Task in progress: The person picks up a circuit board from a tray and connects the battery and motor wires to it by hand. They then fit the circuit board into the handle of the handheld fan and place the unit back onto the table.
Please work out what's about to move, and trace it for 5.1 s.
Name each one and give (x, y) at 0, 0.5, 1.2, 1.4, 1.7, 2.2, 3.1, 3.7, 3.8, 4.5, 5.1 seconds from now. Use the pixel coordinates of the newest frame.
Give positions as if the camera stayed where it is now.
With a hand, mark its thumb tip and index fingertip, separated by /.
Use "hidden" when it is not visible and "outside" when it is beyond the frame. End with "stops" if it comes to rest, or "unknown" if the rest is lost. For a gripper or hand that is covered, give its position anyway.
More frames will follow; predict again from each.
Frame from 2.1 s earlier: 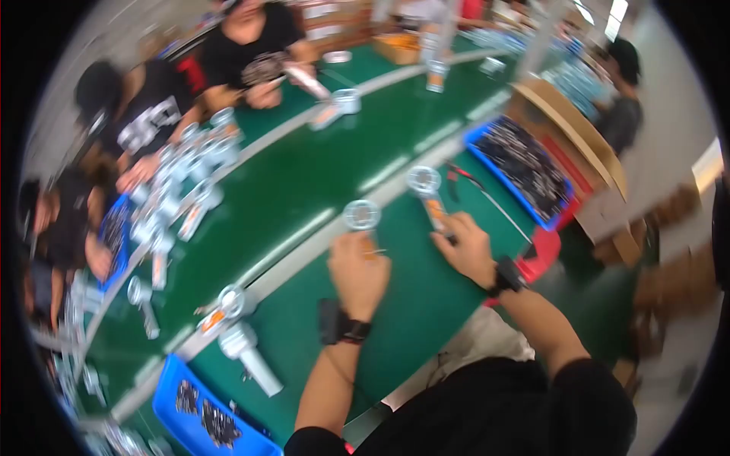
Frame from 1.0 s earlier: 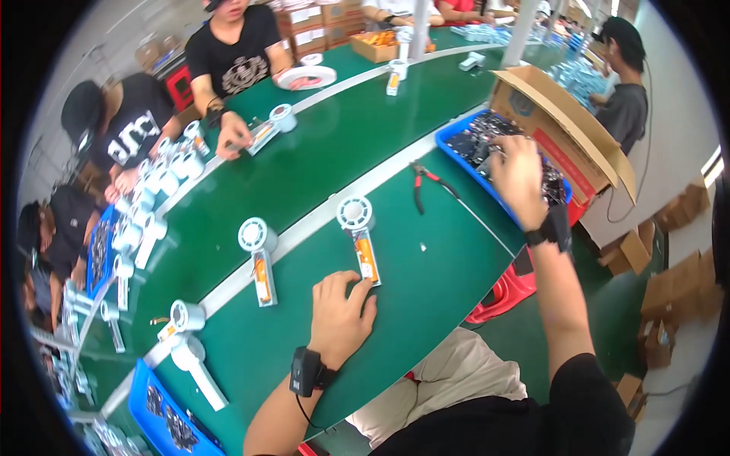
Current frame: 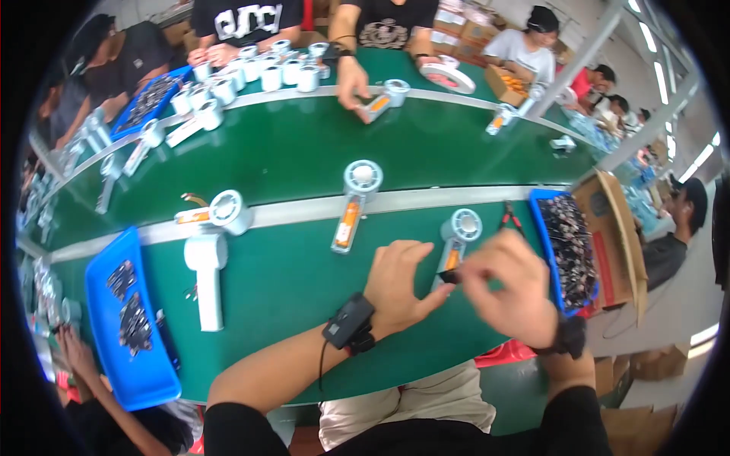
light blue handheld fan with orange battery: (455, 245) (455, 245) (455, 245) (455, 245) (455, 245) (455, 245) (455, 245) (455, 245) (468, 224) (399, 233) (398, 236)
light blue handheld fan with orange battery: (384, 100) (384, 100) (368, 104) (360, 100) (354, 96) (417, 90) (458, 232) (459, 236) (459, 234) (453, 241) (457, 244)
narrow black circuit board: (452, 275) (413, 241) (423, 248) (427, 252) (427, 250) (415, 247) (412, 275) (431, 280) (429, 280) (370, 282) (430, 319)
left hand: (441, 280)/(436, 249) (423, 248)/(415, 227) (429, 254)/(427, 238) (430, 256)/(428, 242) (430, 256)/(428, 242) (418, 255)/(420, 248) (430, 291)/(415, 268) (433, 280)/(445, 256) (431, 279)/(442, 255) (379, 278)/(374, 260) (423, 305)/(438, 294)
right hand: (472, 263)/(476, 259) (385, 90)/(387, 87) (364, 126)/(356, 117) (343, 119)/(339, 111) (330, 118)/(329, 114) (416, 83)/(430, 79) (458, 254)/(454, 245) (468, 246)/(469, 235) (467, 247)/(468, 236) (452, 264)/(447, 261) (447, 266)/(439, 268)

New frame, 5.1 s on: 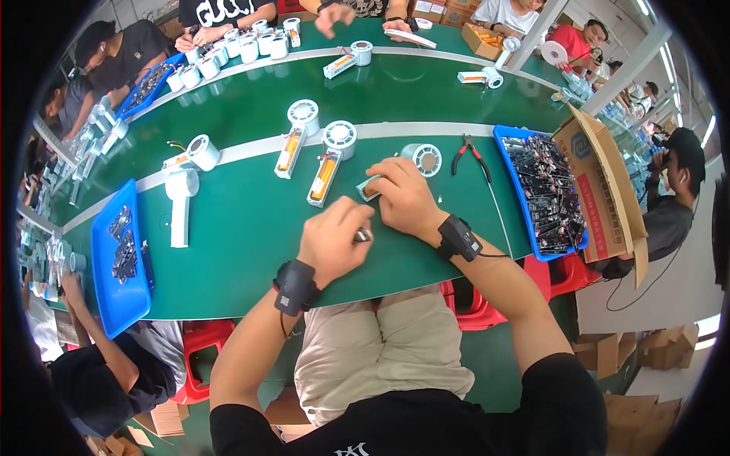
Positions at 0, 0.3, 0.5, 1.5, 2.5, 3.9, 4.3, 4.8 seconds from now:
light blue handheld fan with orange battery: (401, 172) (388, 159) (393, 162) (404, 156) (403, 183) stops
narrow black circuit board: (363, 235) (377, 215) (386, 219) (369, 190) (372, 185) (376, 199) stops
left hand: (357, 222)/(366, 208) (369, 212)/(379, 193) (374, 220)/(385, 203) (382, 193)/(379, 172) (385, 192)/(383, 168) (387, 205)/(386, 197) stops
right hand: (386, 188)/(373, 187) (397, 167)/(389, 166) (398, 161)/(390, 160) (418, 163)/(412, 154) (389, 183)/(392, 176) (393, 205)/(390, 190) (393, 208)/(391, 197) (394, 210)/(401, 201)

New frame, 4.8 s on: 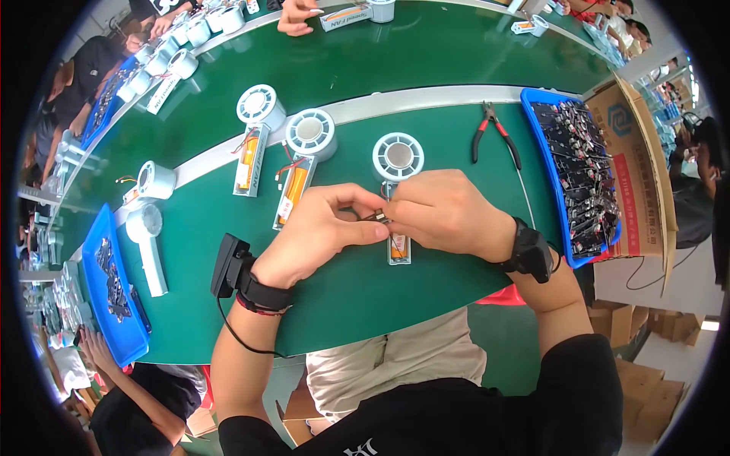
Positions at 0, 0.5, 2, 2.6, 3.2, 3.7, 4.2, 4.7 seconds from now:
light blue handheld fan with orange battery: (363, 14) (363, 14) (363, 14) (363, 14) (363, 14) (259, 38) (198, 197) (190, 201)
narrow black circuit board: (370, 218) (377, 215) (377, 195) (392, 194) (397, 181) (423, 177) (389, 199) (369, 194)
left hand: (385, 232)/(386, 213) (384, 226)/(388, 202) (393, 210)/(394, 174) (404, 198)/(401, 166) (409, 182)/(396, 158) (430, 188)/(420, 161) (405, 191)/(398, 165) (391, 197)/(377, 174)
right hand: (394, 225)/(402, 217) (400, 212)/(400, 210) (405, 190)/(397, 181) (424, 175)/(420, 160) (350, 104)/(345, 86) (275, 38)/(267, 25) (209, 178)/(199, 166) (442, 168)/(431, 143)

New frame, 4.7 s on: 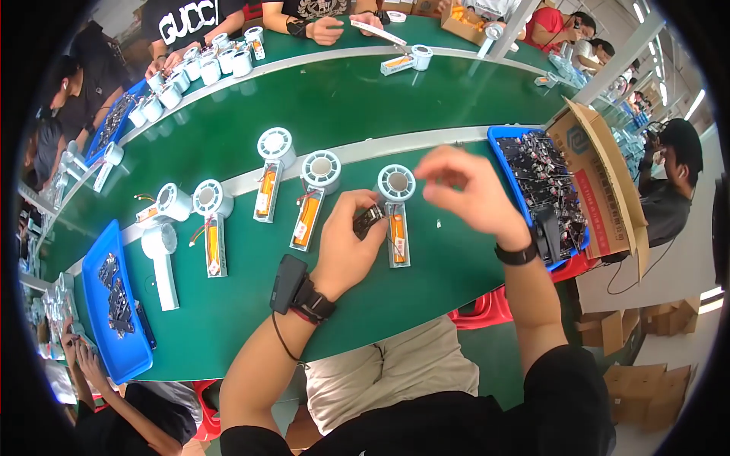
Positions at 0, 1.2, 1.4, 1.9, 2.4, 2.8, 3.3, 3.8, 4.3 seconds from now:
narrow black circuit board: (367, 220) (366, 219) (363, 219) (365, 224) (378, 226) (377, 218) (364, 239) (363, 215) (362, 225)
left hand: (385, 222)/(373, 204) (382, 227)/(376, 204) (380, 228)/(374, 202) (380, 232)/(378, 203) (381, 231)/(383, 206) (378, 225)/(383, 202) (371, 203)/(380, 206) stops
right hand: (424, 192)/(416, 173) (390, 215)/(390, 204) (389, 212)/(387, 203) (391, 215)/(390, 209) (392, 221)/(394, 215) (391, 215)/(394, 208) (379, 232)/(388, 222) (386, 225)/(387, 215) (396, 213)/(396, 207)

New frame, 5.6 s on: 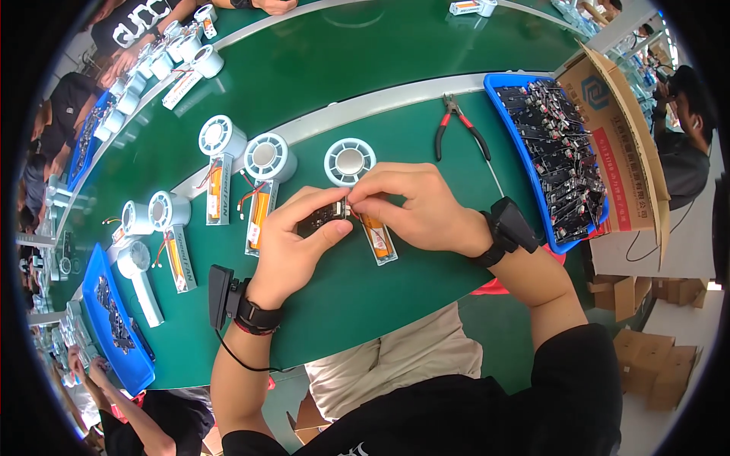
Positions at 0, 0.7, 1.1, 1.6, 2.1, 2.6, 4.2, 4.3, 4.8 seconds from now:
light blue handheld fan with orange battery: (364, 197) (364, 197) (364, 197) (364, 197) (364, 197) (359, 199) (285, 244) (287, 242) (169, 117)
narrow black circuit board: (327, 214) (338, 215) (309, 233) (227, 324) (261, 289) (235, 326) (234, 323) (243, 317) (139, 154)
left hand: (348, 229)/(347, 193) (346, 227)/(359, 197) (344, 227)/(362, 199) (357, 216)/(362, 189) (362, 208)/(365, 186) (367, 205)/(366, 190) (377, 203)/(365, 200) (379, 203)/(367, 201) (386, 210)/(374, 210)
right hand: (361, 204)/(358, 198) (366, 216)/(379, 196) (371, 215)/(396, 192) (376, 202)/(380, 185) (370, 199)/(367, 191) (378, 199)/(373, 190) (393, 229)/(405, 219) (396, 239)/(411, 227) (302, 93)/(321, 88)

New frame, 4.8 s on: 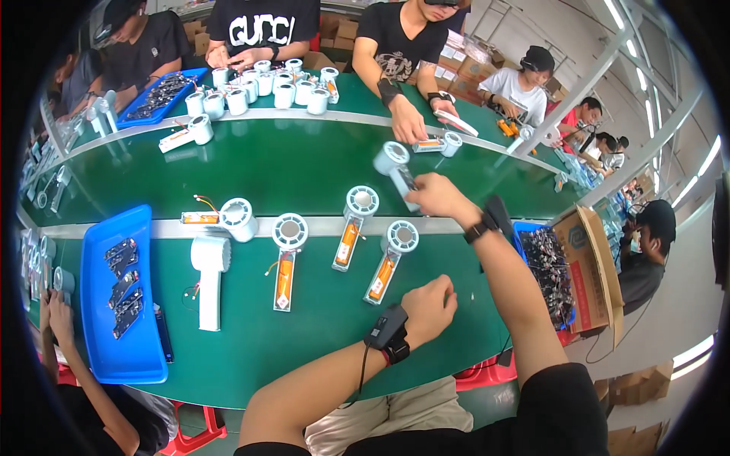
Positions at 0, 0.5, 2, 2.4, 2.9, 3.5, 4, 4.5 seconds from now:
light blue handheld fan with orange battery: (400, 174) (317, 163) stops
light blue handheld fan with orange battery: (439, 145) (439, 145) (444, 262) (441, 258) (452, 265) stops
narrow black circuit board: (408, 189) (327, 177) stops
narrow black circuit board: hidden hidden hidden hidden (517, 268) (422, 280) (419, 278) (419, 274)
left hand: (454, 294)/(447, 293) (458, 295)/(451, 294) (456, 318)/(463, 315) (438, 305)/(448, 297) (454, 295)/(459, 279) (419, 267)/(424, 255) (421, 274)/(421, 261) (425, 283)/(420, 267)
right hand: (408, 197)/(416, 198) (406, 170)/(406, 169) (470, 296)/(467, 289) (544, 263)/(539, 254) (539, 259)/(534, 252) (463, 262)/(463, 253) (438, 281)/(436, 273) (439, 274)/(442, 273)

